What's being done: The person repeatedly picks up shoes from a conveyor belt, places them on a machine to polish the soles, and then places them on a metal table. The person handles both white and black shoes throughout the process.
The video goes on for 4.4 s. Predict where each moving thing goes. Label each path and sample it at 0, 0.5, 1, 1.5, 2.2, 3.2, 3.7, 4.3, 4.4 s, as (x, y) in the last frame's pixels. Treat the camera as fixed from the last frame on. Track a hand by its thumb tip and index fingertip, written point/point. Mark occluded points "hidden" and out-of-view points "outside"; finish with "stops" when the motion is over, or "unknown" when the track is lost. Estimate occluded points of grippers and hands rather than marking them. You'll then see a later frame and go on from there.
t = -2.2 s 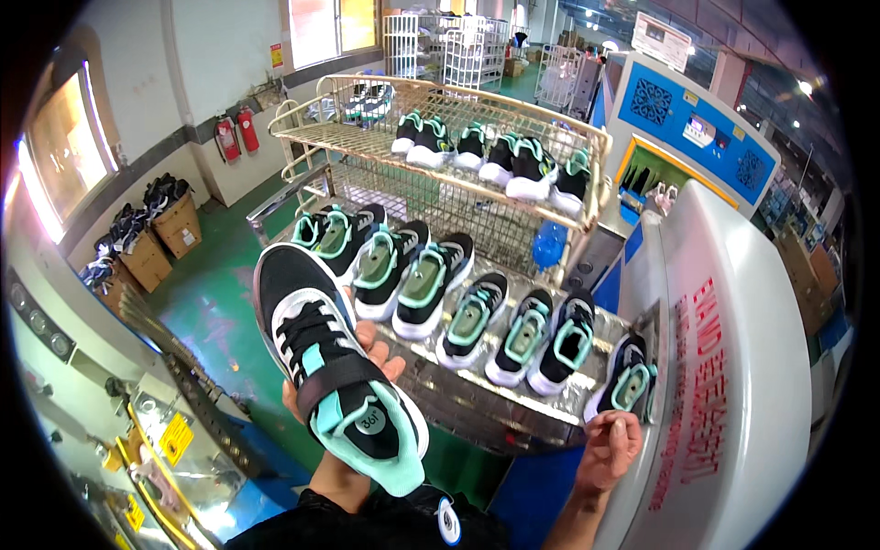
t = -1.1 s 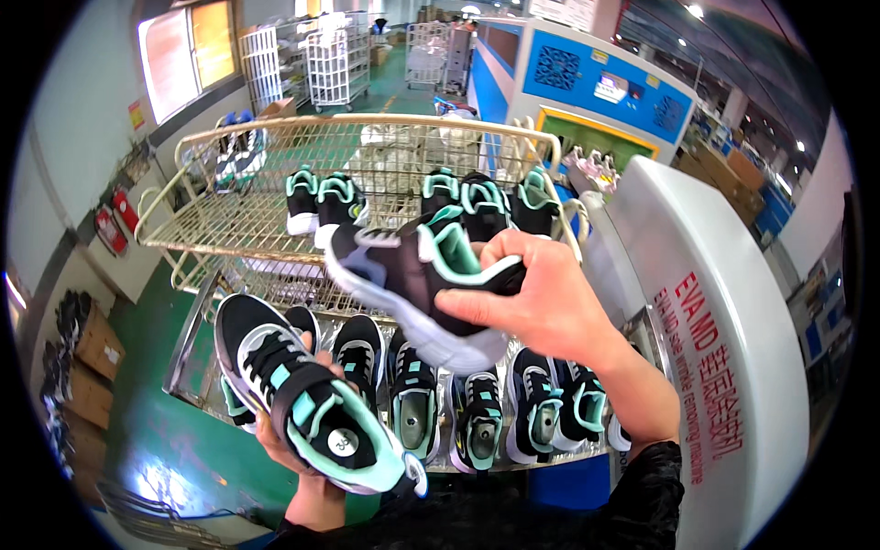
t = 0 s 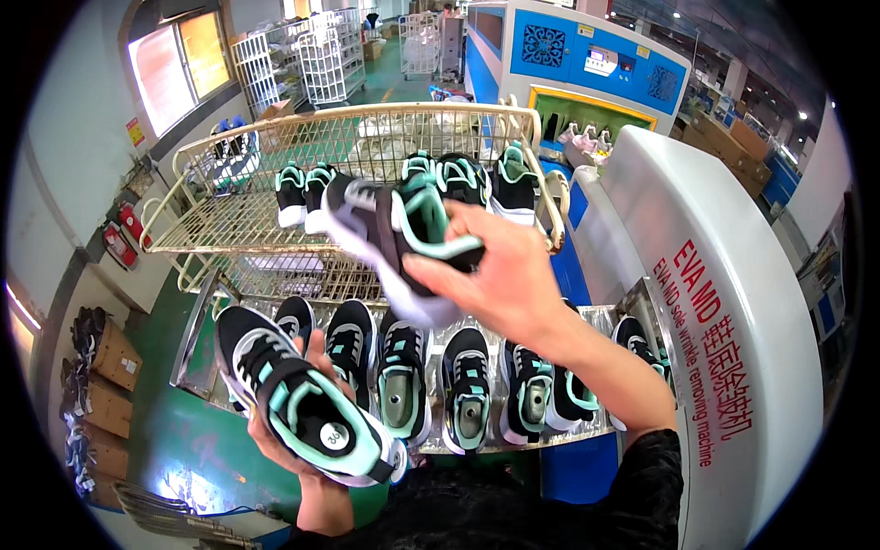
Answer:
black and mint sneaker with tag: (303, 396) (258, 396) (252, 383) (245, 387) (278, 388) (253, 448) (236, 428) (255, 383) (246, 386)
black and mint sneaker: (401, 245) (372, 192) (359, 183) stops
black and mint sneaker: (320, 192) (320, 192) (334, 187) (327, 183) (306, 256) (314, 196) stops
black and mint sneaker: (290, 195) (290, 195) (290, 195) (290, 195) (290, 195) (303, 191) (232, 291) (260, 312) (254, 319)
left hand: (250, 407)/(300, 338) (218, 421)/(250, 354) (221, 404)/(251, 347) (214, 403)/(241, 352) (237, 403)/(271, 352) (223, 468)/(243, 420) (203, 441)/(238, 390) (204, 388)/(223, 346) (202, 391)/(220, 348)
right hand: (418, 268)/(446, 245) (370, 196)/(389, 179) (327, 196)/(343, 169) (317, 193)/(341, 180) (324, 282)/(353, 247) (303, 201)/(316, 173) (267, 287)/(271, 267) (311, 389)/(297, 353) (320, 401)/(302, 369)

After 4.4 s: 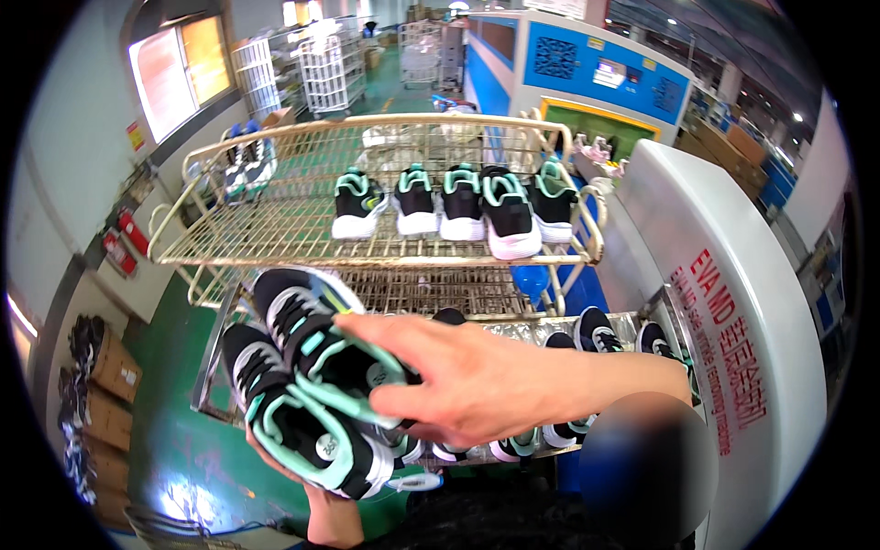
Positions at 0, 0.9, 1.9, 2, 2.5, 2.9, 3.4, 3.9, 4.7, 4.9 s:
black and mint sneaker with tag: (298, 412) (675, 430) hidden hidden hidden hidden (753, 500) (779, 412) (761, 295) (746, 286)
black and mint sneaker: (330, 344) (481, 305) hidden hidden hidden hidden hidden hidden (749, 282) (733, 265)
left hand: (246, 420)/(266, 373) (440, 370)/(437, 342) (654, 532)/(669, 522) (665, 525)/(680, 514) (692, 545)/(700, 536) (741, 508)/(751, 494) (734, 505)/(732, 486) (774, 451)/(773, 441) (758, 354)/(752, 350) (746, 315)/(746, 307)
right hand: (411, 425)/(394, 394) (504, 407)/(508, 392) outside outside unknown

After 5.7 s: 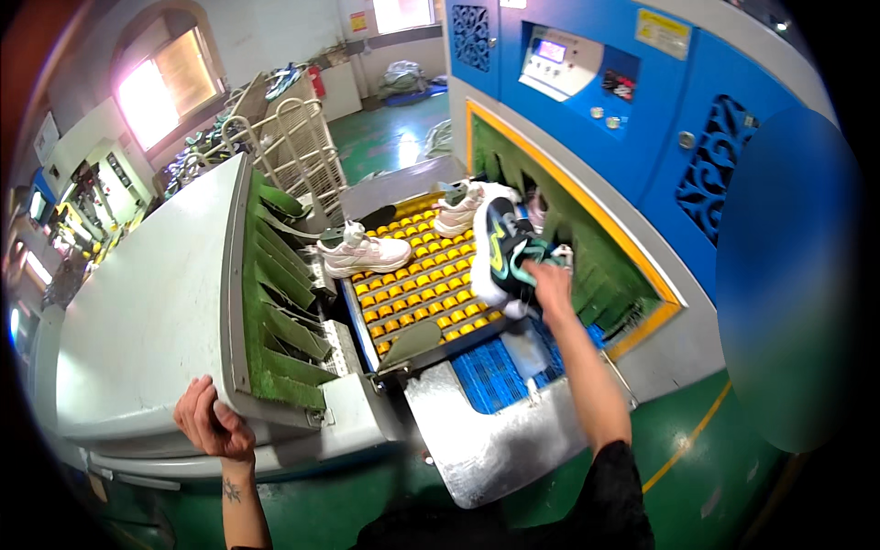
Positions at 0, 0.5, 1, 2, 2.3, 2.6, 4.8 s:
black and mint sneaker with tag: (500, 250) (513, 230) (513, 230) (513, 230) (513, 230) hidden hidden
black and mint sneaker: (533, 272) (547, 251) (547, 251) (547, 251) (547, 251) hidden hidden
white and pink sneaker: (364, 252) (364, 252) (451, 219) (507, 247) (507, 247) hidden hidden
left hand: (216, 405)/(207, 389) (221, 510)/(205, 488) (219, 503)/(202, 481) (260, 420)/(243, 397) (438, 515)/(432, 508) (389, 540)/(379, 536) unknown
right hand: (526, 271)/(528, 278) (443, 259)/(450, 225) (450, 239)/(476, 228) (410, 538)/(408, 534) unknown

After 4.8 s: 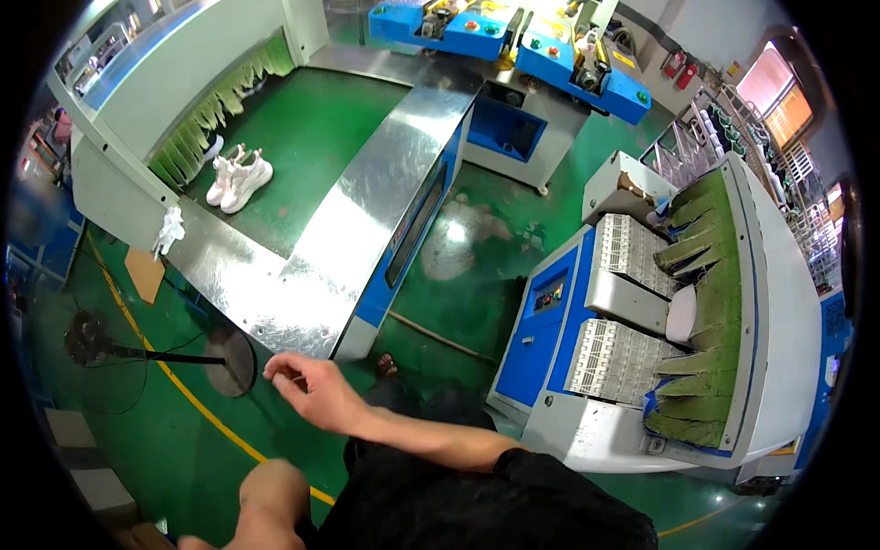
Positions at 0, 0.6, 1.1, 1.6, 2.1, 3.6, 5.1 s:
white and pink sneaker: (247, 183) (247, 183) (247, 183) (247, 183) (272, 175) (729, 113) outside
white and pink sneaker: hidden hidden hidden hidden hidden (657, 75) (554, 94)
right hand: (274, 379)/(269, 371) (337, 277)/(329, 272) (452, 162)/(446, 163) (432, 106)/(428, 108) (307, 189)/(299, 182) (737, 156)/(737, 164) (630, 49)/(637, 38)

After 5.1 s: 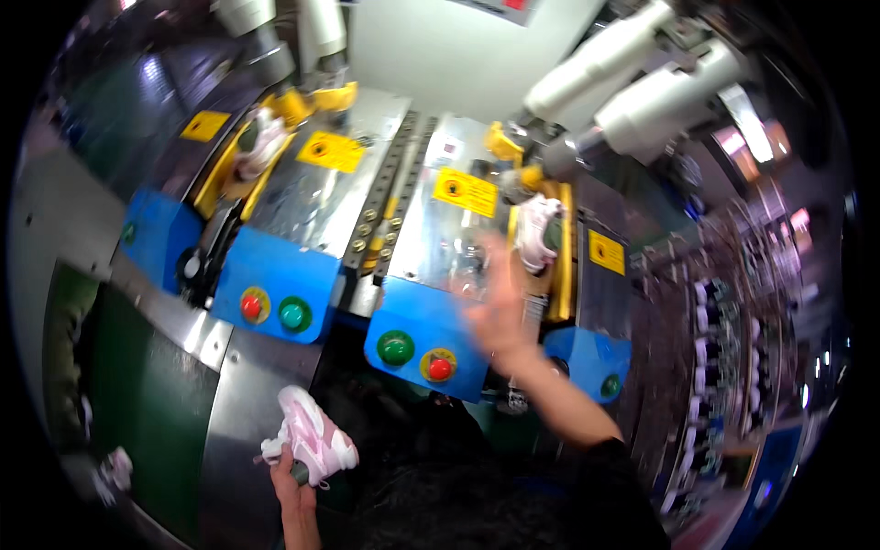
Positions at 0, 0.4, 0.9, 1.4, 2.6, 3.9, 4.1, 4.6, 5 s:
white and pink sneaker: (311, 436) (254, 483) (248, 472) hidden (218, 451) outside outside hidden hidden
white and pink sneaker: (259, 143) (259, 143) (259, 143) (247, 153) (226, 478) outside outside hidden hidden
left hand: (289, 446)/(292, 434) (239, 478)/(236, 469) (196, 391)/(160, 386) (257, 142)/(255, 126) (254, 495)/(231, 486) outside outside (254, 526)/(246, 518) (210, 526)/(202, 527)
right hand: (458, 283)/(483, 243) (313, 422)/(307, 399) (372, 455)/(370, 447) (356, 420)/(358, 413) (249, 476)/(244, 443) outside outside outside (166, 518)/(144, 495)

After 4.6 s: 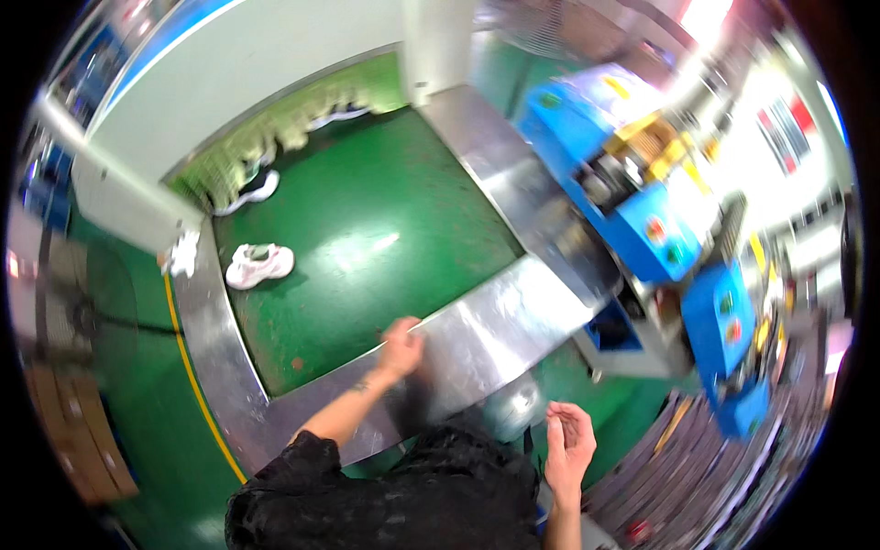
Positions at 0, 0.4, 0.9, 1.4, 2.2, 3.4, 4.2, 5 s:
white and pink sneaker: (755, 244) (755, 244) (755, 244) (755, 244) (755, 244) (755, 244) (733, 257) (683, 289)
white and pink sneaker: (260, 265) (260, 265) (477, 291) (501, 204) (655, 204) (656, 277) (712, 379) (727, 255)
left hand: (408, 340)/(406, 327) (309, 317)/(294, 312) (310, 307)/(294, 304) (547, 201)/(546, 179) (700, 264)/(684, 255) (701, 267)/(684, 249) (743, 254)/(737, 238) (648, 310)/(636, 312)
right hand: (547, 420)/(552, 407) (299, 259)/(292, 222) (476, 290)/(481, 276) (580, 264)/(600, 213) (700, 265)/(709, 240) (713, 304)/(707, 292) (743, 392)/(740, 389) (737, 247)/(747, 249)

